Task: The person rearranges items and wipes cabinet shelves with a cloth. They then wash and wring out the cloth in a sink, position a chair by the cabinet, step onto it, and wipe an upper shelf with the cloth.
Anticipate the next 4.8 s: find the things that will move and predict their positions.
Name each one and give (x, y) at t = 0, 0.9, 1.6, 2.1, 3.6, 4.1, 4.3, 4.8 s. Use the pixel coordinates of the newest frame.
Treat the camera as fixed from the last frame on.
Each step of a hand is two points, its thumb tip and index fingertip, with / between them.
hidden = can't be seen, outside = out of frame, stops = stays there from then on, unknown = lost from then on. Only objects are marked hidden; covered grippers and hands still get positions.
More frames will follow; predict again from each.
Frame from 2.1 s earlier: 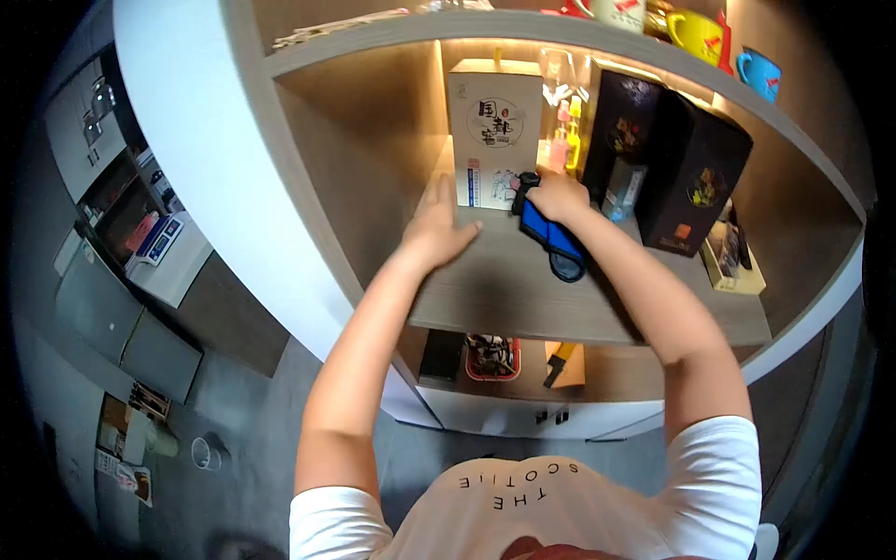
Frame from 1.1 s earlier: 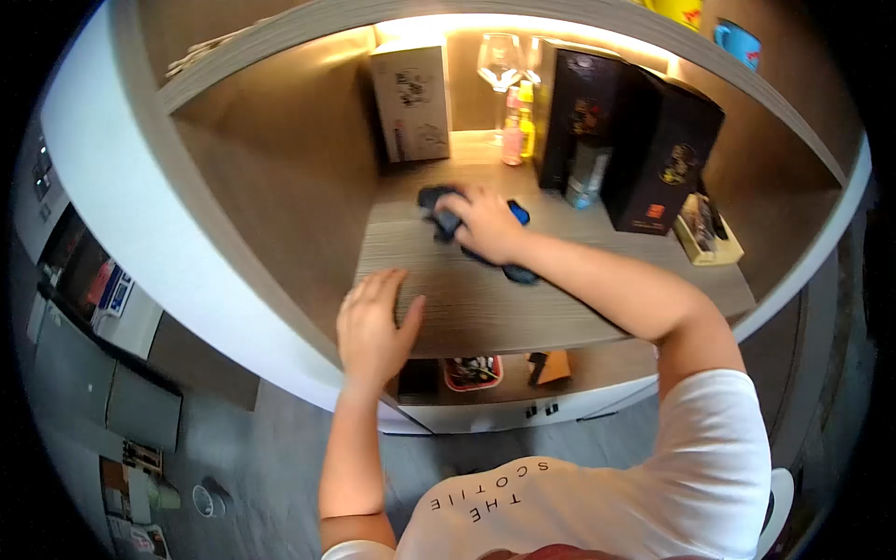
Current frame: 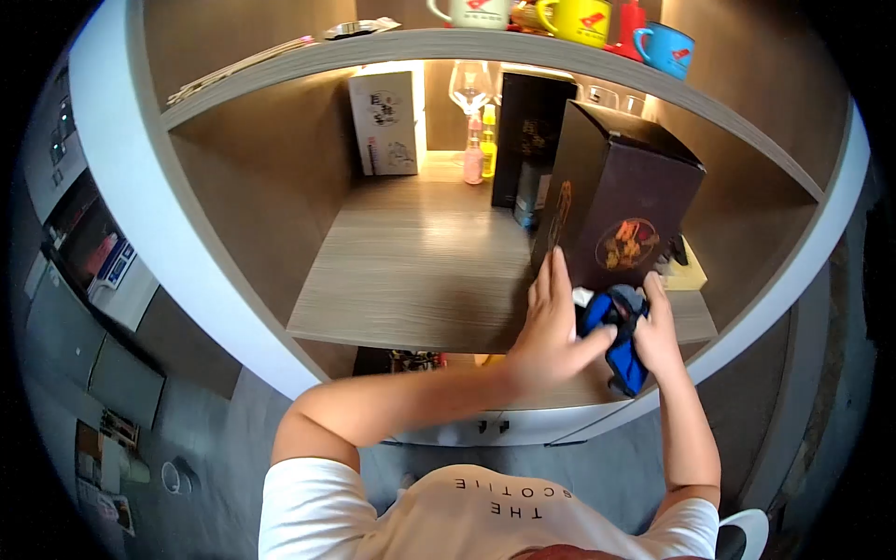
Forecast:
blue and gray cloth: (619, 333) (367, 223) (542, 239) (610, 237) (615, 241) (557, 269) (449, 303) (348, 285)
dark brown gift box: (616, 203) (360, 131) (394, 133) stops
dark brown gift box: (529, 137) (529, 137) (529, 137) (529, 136) (337, 159) stops
small teal carton: (529, 196) (529, 196) (537, 187) (588, 187) (577, 190) (502, 212) (402, 235) (311, 224)
left hand: (608, 333)/(554, 250) (371, 190)/(351, 178) (518, 178)/(521, 186) (570, 169)/(505, 122) (384, 187)/(321, 172) (383, 214)/(368, 156) (343, 276)/(329, 241) (333, 297)/(308, 257)
right hand: (616, 303)/(632, 267) (388, 178)/(398, 163) (534, 211)/(566, 205) (573, 202)/(594, 200) (565, 204)/(590, 202) (499, 243)/(507, 215) (406, 274)/(423, 246) (315, 262)/(342, 232)

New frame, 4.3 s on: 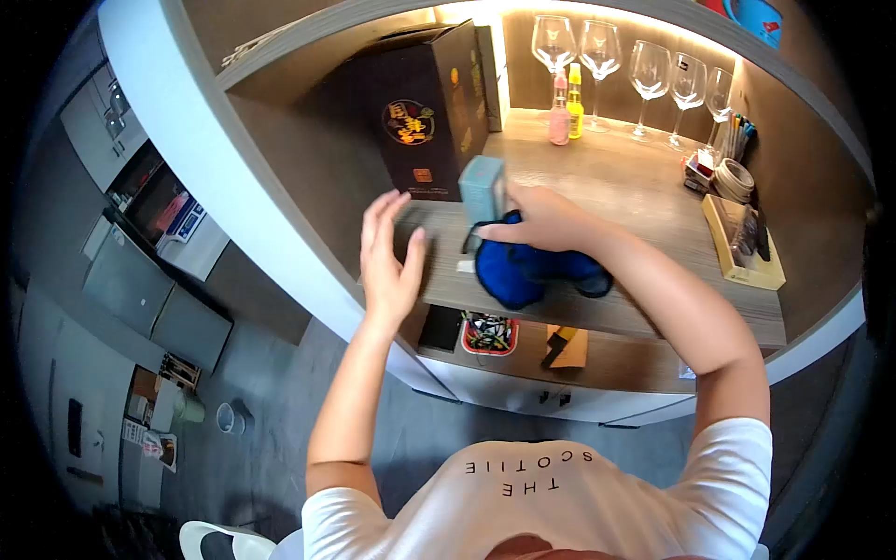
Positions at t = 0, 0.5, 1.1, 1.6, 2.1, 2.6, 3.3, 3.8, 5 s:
blue and gray cloth: (529, 272) (422, 242) (594, 191) (560, 140) (560, 140) (560, 140) (560, 140) (587, 148) (647, 278)
small teal carton: (483, 193) (387, 178) stops
pink and yellow spray bottles: (564, 109) (564, 109) (564, 109) (565, 108) (521, 119) (518, 97) (514, 95) stops
left hand: (417, 232)/(404, 195) (406, 253)/(382, 211) (409, 237)/(396, 203) (418, 238)/(398, 208) (422, 238)/(399, 208) (418, 234)/(399, 209) (416, 233)/(399, 209) (423, 236)/(402, 210) (412, 227)/(395, 197)
right hand: (485, 234)/(504, 205) (390, 216)/(419, 187) (595, 195)/(585, 184) (541, 124)/(573, 94) (503, 142)/(521, 102) (510, 127)/(513, 92) (509, 132)/(527, 102) (579, 150)/(586, 137) (725, 249)/(738, 220)

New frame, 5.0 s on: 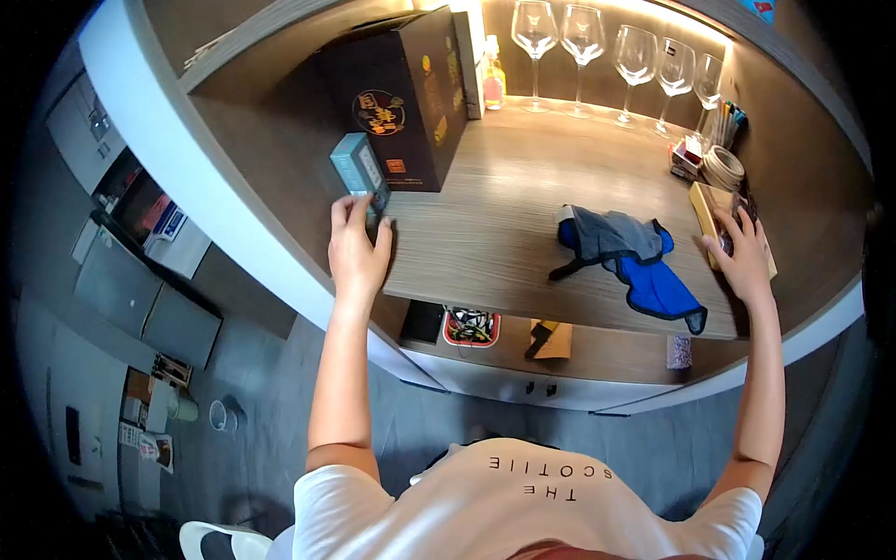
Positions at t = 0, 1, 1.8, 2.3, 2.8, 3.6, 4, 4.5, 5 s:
small teal carton: (361, 171) (445, 178) (522, 146) (522, 146) (522, 146) (522, 146) (522, 146) (511, 151) (447, 138)
flat yellow pastry box: (731, 230) (731, 230) (726, 231) (731, 242) (410, 249) (394, 245) (388, 242) (412, 237) (412, 237)
black remote controls: (739, 218) (747, 212) (753, 214) (767, 216) (511, 204) (376, 187) (385, 196) (390, 185) (414, 190)
left hand: (384, 219)/(366, 189) (443, 175)/(423, 142) (726, 216)/(718, 227) (728, 243)/(723, 246) (344, 253)/(366, 261) (425, 288)/(398, 250) (441, 266)/(432, 237) (394, 221)/(371, 192) (392, 210)/(392, 186)
right hand: (713, 239)/(728, 209) (750, 233)/(755, 208) (764, 242)/(772, 224) (784, 264)/(791, 236) (557, 238)/(540, 199) (422, 215)/(388, 178) (415, 197)/(411, 148) (502, 152)/(518, 101) (440, 161)/(455, 110)

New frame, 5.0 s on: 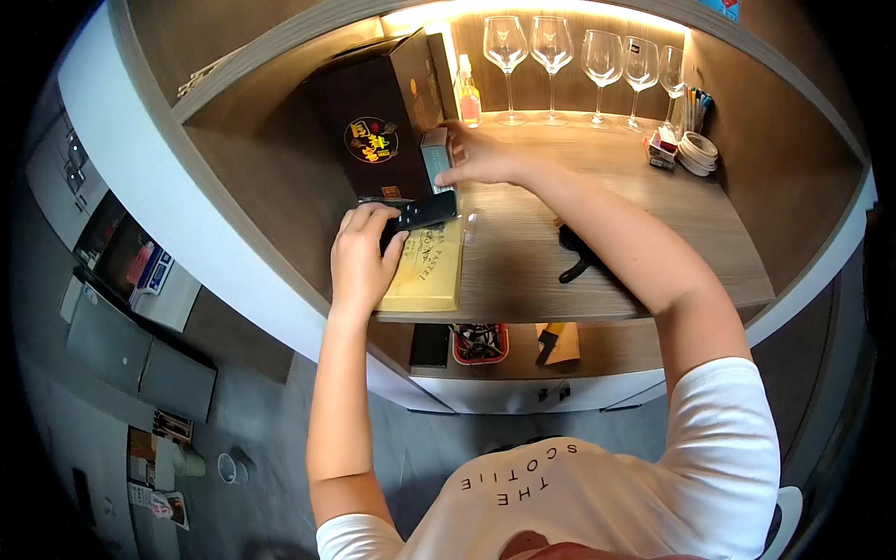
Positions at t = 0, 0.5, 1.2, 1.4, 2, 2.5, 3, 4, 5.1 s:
blue and gray cloth: (580, 249) (580, 249) (580, 249) (580, 249) (580, 249) (580, 249) (580, 249) (580, 249) (618, 265)
small teal carton: (440, 160) (506, 160) (450, 119) stops
black remote controls: (419, 213) (417, 210) (418, 205) (418, 204) (408, 190) (374, 199) (320, 346) (307, 427) (421, 242)
stack of white tape rolls: (697, 154) (697, 154) (697, 154) (697, 154) (694, 157) (563, 142) (642, 192) (368, 211) (375, 212)
left hand: (397, 236)/(395, 212) (399, 236)/(411, 198) (413, 225)/(408, 184) (415, 225)/(409, 185) (402, 208)/(387, 169) (381, 230)/(347, 193) (336, 363)/(296, 335) (322, 440)/(284, 423) (403, 269)/(413, 225)
right hand: (436, 182)/(441, 131) (497, 175)/(511, 128) (447, 138)/(457, 118) (482, 129)/(488, 103) (696, 177)/(691, 156) (587, 173)/(576, 147) (657, 221)/(645, 194) (398, 232)/(372, 218) (574, 243)/(559, 221)

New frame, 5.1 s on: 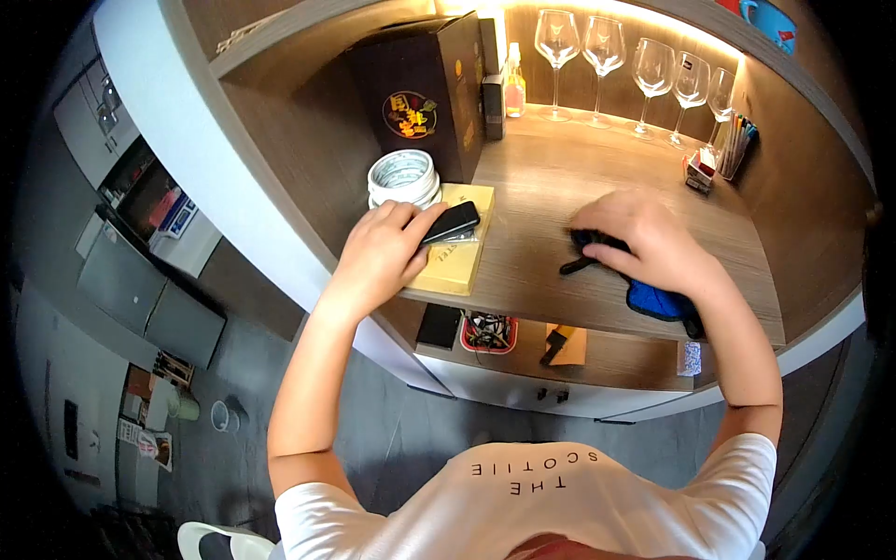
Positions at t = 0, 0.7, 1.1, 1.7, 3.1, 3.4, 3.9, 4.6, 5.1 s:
blue and gray cloth: (637, 280) (622, 253) (631, 277) (631, 277) (631, 277) (631, 277) (739, 227) (625, 210) (531, 188)
black remote controls: (445, 224) hidden hidden (417, 13) (397, 26) stops
stack of white tape rolls: (403, 183) (403, 183) (403, 183) (403, 183) (389, 222) stops
stack of card boxes: (700, 169) (700, 169) (703, 169) (623, 152) (431, 183) (418, 177) stops
left hand: (423, 248)/(439, 205) (403, 13)/outside (399, 7)/outside (436, 30)/(425, 19) (382, 264)/(409, 191) (392, 259)/(413, 185) (439, 232)/(435, 176) (506, 313)/(517, 286) (528, 297)/(528, 272)
right hand: (596, 251)/(586, 226) (629, 284)/(626, 261) (694, 166)/(720, 141) (622, 163)/(624, 127) (461, 214)/(442, 154) (493, 224)/(474, 161) (728, 213)/(736, 193) (617, 199)/(616, 184) (509, 193)/(501, 175)

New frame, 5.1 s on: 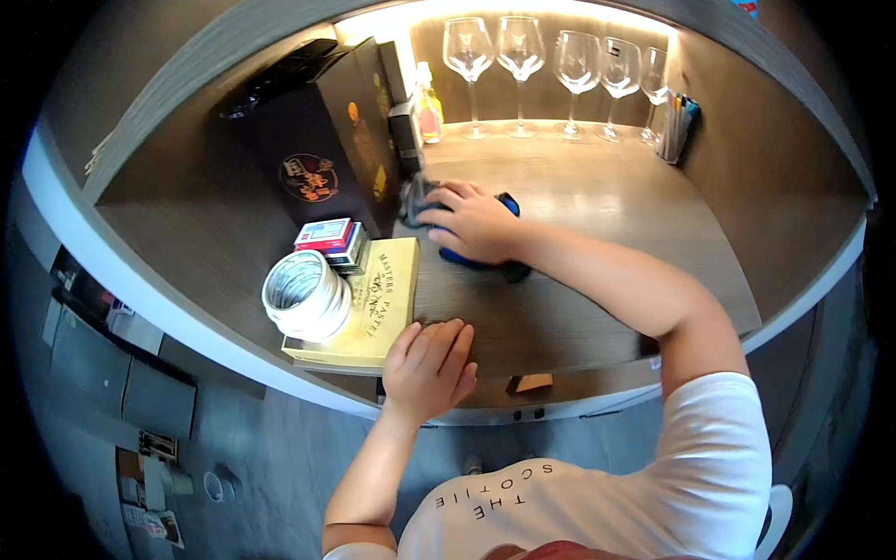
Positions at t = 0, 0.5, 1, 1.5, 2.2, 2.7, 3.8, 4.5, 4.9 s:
blue and gray cloth: (459, 224) (719, 275) (708, 297) (711, 288) (709, 289) (713, 293) (676, 292) (693, 79) (699, 90)
clear pen holder with pens: (678, 130) (678, 130) (678, 130) (660, 131) (413, 141) stops
left hand: (470, 359)/(466, 330) (477, 368)/(477, 355) (686, 179)/(646, 147) (668, 166)/(649, 145) (442, 174)/(397, 173) (492, 212)/(455, 213) (391, 451)/(396, 446) (435, 470)/(433, 466) (477, 451)/(474, 448)
right hand: (434, 239)/(423, 219) (715, 267)/(719, 248) (717, 326)/(722, 300) (729, 324)/(735, 297) (729, 314)/(731, 295) (730, 314)/(733, 290) (664, 284)/(659, 268) (684, 50)/(685, 35) (690, 59)/(690, 47)

